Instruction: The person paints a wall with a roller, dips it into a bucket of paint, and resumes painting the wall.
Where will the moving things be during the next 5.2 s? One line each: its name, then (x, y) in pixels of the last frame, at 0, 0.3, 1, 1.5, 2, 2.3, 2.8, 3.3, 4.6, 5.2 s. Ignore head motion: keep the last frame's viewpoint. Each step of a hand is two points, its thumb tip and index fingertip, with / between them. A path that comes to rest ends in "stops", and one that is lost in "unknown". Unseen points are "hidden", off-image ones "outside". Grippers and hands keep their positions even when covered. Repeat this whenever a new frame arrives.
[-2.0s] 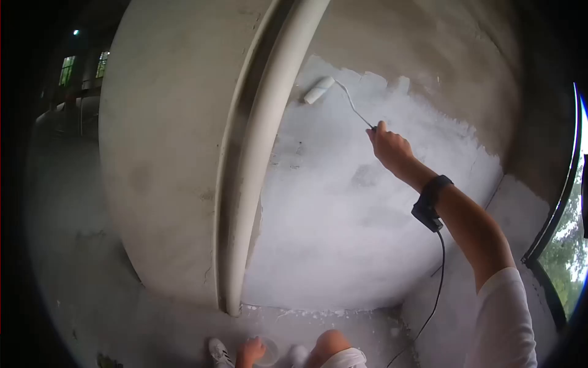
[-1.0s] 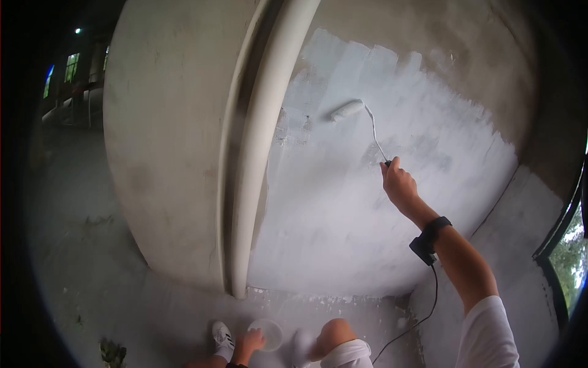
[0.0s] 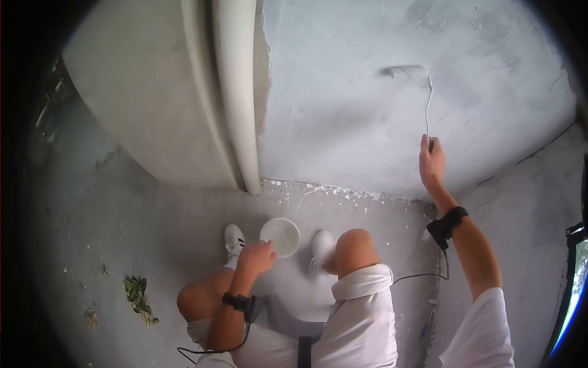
small paint roller with black handle: (428, 106) (400, 148) (368, 152) (352, 128) (352, 107) (342, 129) (349, 134) (340, 148) (335, 165) (347, 157)
small white paint bucket: (280, 237) (280, 236) (273, 240) (268, 243) (267, 240) stops
left hand: (274, 253)/(268, 250) (276, 251)/(271, 246) (272, 246)/(268, 245) (270, 243)/(266, 244) (268, 241)/(263, 241) (271, 243)/(266, 242) stops
right hand: (425, 137)/(428, 147) (394, 168)/(391, 181) (378, 173)/(375, 187) (382, 159)/(391, 153) (388, 122)/(393, 114) (383, 139)/(389, 131) (386, 143)/(390, 136) (377, 155)/(383, 149) (367, 165)/(370, 159) (370, 180)/(379, 186)

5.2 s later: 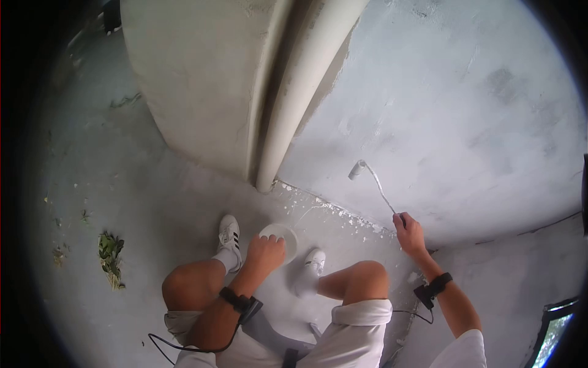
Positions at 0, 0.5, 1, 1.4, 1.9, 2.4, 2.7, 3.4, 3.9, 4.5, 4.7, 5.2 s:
small paint roller with black handle: (379, 188) (415, 126) (342, 187) (331, 188) (340, 186) (345, 188) (348, 191) (363, 185) (400, 158) (429, 89) (360, 141) (316, 179)
small white paint bucket: (277, 244) (271, 247) (271, 233) (289, 220) (294, 232) (297, 235) (300, 240) (316, 242) (289, 251) (254, 255) (253, 255) (269, 235)
left hand: (282, 250)/(276, 245) (276, 251)/(271, 246) (265, 250)/(262, 247) (290, 237)/(287, 232) (293, 245)/(283, 238) (299, 233)/(293, 238) (297, 234)/(293, 238) (319, 235)/(315, 240) (305, 239)/(309, 240) (285, 262)/(265, 262) (276, 259)/(263, 258) (286, 238)/(281, 243)
right hand: (395, 216)/(400, 223) (419, 147)/(406, 166) (340, 197)/(335, 206) (326, 192)/(324, 196) (333, 185)/(335, 189) (339, 185)/(339, 190) (341, 185)/(337, 189) (358, 188)/(354, 198) (403, 163)/(404, 174) (436, 95)/(441, 110) (365, 140)/(366, 148) (316, 179)/(314, 184)

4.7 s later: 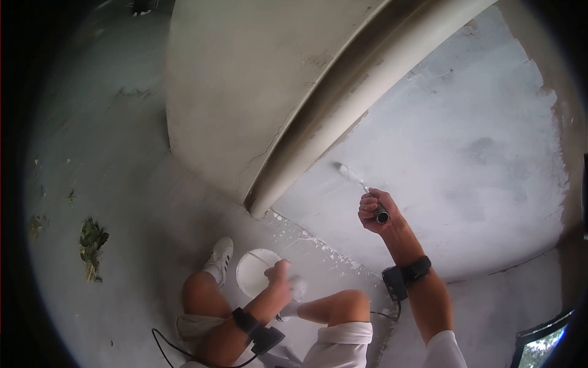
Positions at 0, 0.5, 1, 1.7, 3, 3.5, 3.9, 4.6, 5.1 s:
small paint roller with black handle: (366, 189) (314, 213) (338, 208) (431, 168) (333, 198) (315, 240) (324, 228) (340, 207) (339, 208)
small white paint bucket: (261, 273) (270, 258) (277, 263) (256, 288) (265, 277) (289, 263) (306, 260) (301, 261) (293, 262)
left hand: (281, 279)/(271, 277) (286, 262)/(279, 266) (289, 265)/(284, 265) (272, 293)/(264, 291) (286, 286)/(288, 284) (294, 264)/(290, 267) (308, 267)/(305, 268) (306, 276)/(306, 271) (298, 276)/(299, 272)
right hand: (370, 188)/(371, 195) (313, 213)/(311, 218) (335, 214)/(336, 222) (433, 173)/(436, 187) (329, 198)/(331, 204) (309, 224)/(309, 226) (321, 222)/(323, 225) (330, 214)/(333, 218) (326, 218)/(329, 220)

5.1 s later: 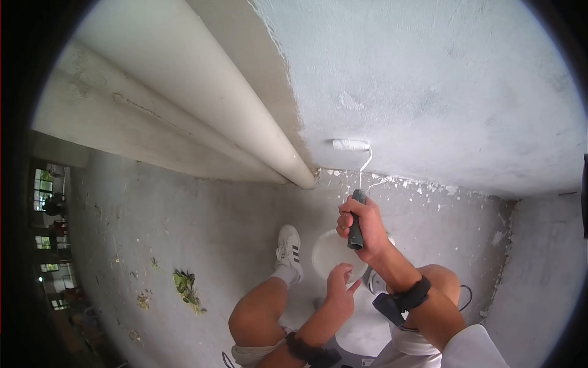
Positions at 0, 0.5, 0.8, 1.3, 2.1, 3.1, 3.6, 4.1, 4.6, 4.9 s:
small paint roller with black handle: (361, 175) (363, 179) (367, 181) (363, 177) (361, 172) (364, 174) (371, 165) (366, 181) (374, 186) (405, 209)
small white paint bucket: (341, 258) (350, 266) (352, 266) (346, 269) (351, 262) (340, 257) (336, 260) stops
left hand: (350, 275)/(351, 268) (362, 282)/(363, 273) (361, 278)/(366, 273) (353, 275)/(358, 270) (356, 268)/(357, 265) (346, 262)/(347, 261) (341, 263)/(342, 267) (345, 268)/(344, 268) (353, 268)/(346, 268) (357, 267)/(355, 259)
right hand: (343, 205)/(351, 206) (343, 219)/(351, 216) (343, 231)/(353, 227) (337, 230)/(347, 224) (334, 227)/(343, 223) (337, 213)/(355, 235) (339, 212)/(358, 233) (350, 211)/(355, 229) (368, 217)/(364, 224) (394, 233)/(383, 238)

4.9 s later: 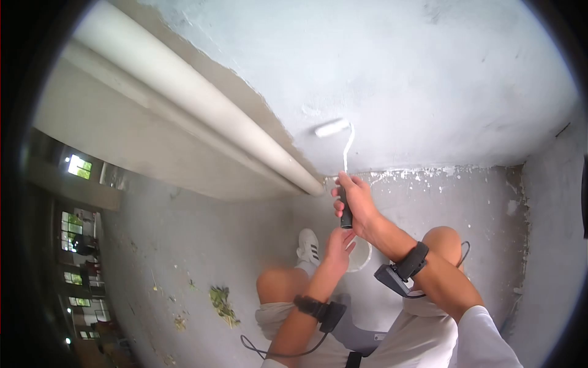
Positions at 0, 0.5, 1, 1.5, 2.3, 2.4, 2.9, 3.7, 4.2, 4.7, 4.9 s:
small paint roller with black handle: (345, 158) (452, 205) (471, 220) hidden outside outside outside (398, 19) (322, 10) (354, 36) (260, 46)
left hand: (344, 229)/(346, 227) (313, 297)/(309, 284) (284, 303)/(278, 295) (277, 310)/(271, 305) (259, 301)/(253, 297) (258, 300)/(252, 297) (250, 301)/(243, 297) (249, 300)/(242, 296) (249, 296)/(242, 291) (249, 295)/(243, 287) (254, 296)/(245, 282)
right hand: (341, 175)/(339, 184) (449, 230)/(437, 250) (476, 231)/(470, 251) unknown

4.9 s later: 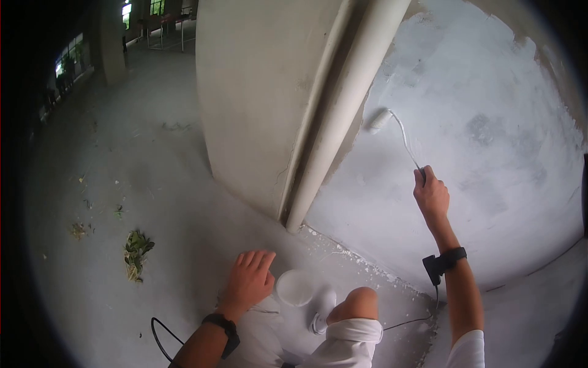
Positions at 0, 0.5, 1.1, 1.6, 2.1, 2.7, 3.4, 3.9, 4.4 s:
small paint roller with black handle: (406, 144) (407, 152) (396, 158) (373, 166) (363, 206) (362, 190) stops
small white paint bucket: (295, 287) (295, 287) (295, 287) (295, 287) (295, 287) (295, 287) (295, 287) (296, 287) (313, 273)
left hand: (267, 271)/(271, 256) (267, 277)/(273, 260) (262, 271)/(267, 255) (266, 275)/(271, 257) (273, 270)/(281, 254) (303, 263)/(307, 250) (307, 272)/(302, 266) (309, 281)/(300, 282) (330, 267)/(326, 272)
right hand: (419, 172)/(425, 179) (419, 182)/(426, 187) (404, 187)/(411, 191) (370, 194)/(374, 200) (352, 223)/(349, 228) (351, 211)/(346, 212) (350, 209)/(345, 210) (355, 207)/(350, 215) (355, 210)/(348, 215)

